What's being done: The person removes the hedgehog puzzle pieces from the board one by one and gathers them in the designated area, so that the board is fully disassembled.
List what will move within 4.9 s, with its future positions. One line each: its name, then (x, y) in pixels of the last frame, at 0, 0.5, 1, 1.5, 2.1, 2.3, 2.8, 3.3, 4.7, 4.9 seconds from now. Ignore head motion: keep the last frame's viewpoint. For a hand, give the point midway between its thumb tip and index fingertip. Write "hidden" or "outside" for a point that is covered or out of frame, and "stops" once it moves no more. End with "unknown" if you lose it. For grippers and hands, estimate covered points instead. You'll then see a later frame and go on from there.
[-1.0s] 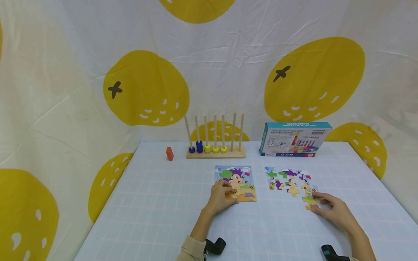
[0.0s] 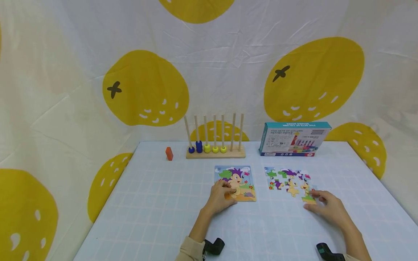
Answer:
right hand: (309, 200) (308, 203) (310, 203) (299, 192) (258, 184) (250, 186) (241, 191) (240, 196) stops

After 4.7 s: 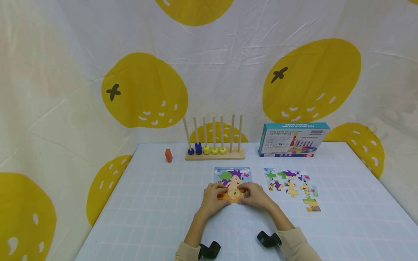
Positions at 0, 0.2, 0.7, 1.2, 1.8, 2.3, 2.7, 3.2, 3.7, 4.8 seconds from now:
puzzle piece with hedgehog's tan belly: (234, 195) (234, 195) (234, 194) (234, 194) (235, 194) (258, 193) (285, 196) (295, 201) stops
right hand: (237, 197) (238, 197) (238, 197) (238, 196) (239, 197) (263, 196) (289, 200) (301, 205) stops

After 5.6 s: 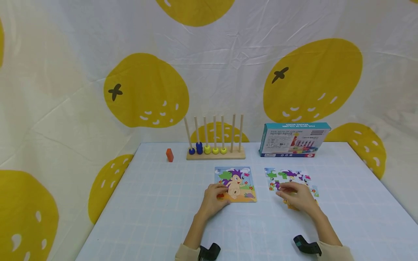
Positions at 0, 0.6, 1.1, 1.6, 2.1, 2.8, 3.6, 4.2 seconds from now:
right hand: (279, 191) (240, 190) (227, 194) (225, 195) (224, 195) (224, 191) (221, 196) (226, 194)

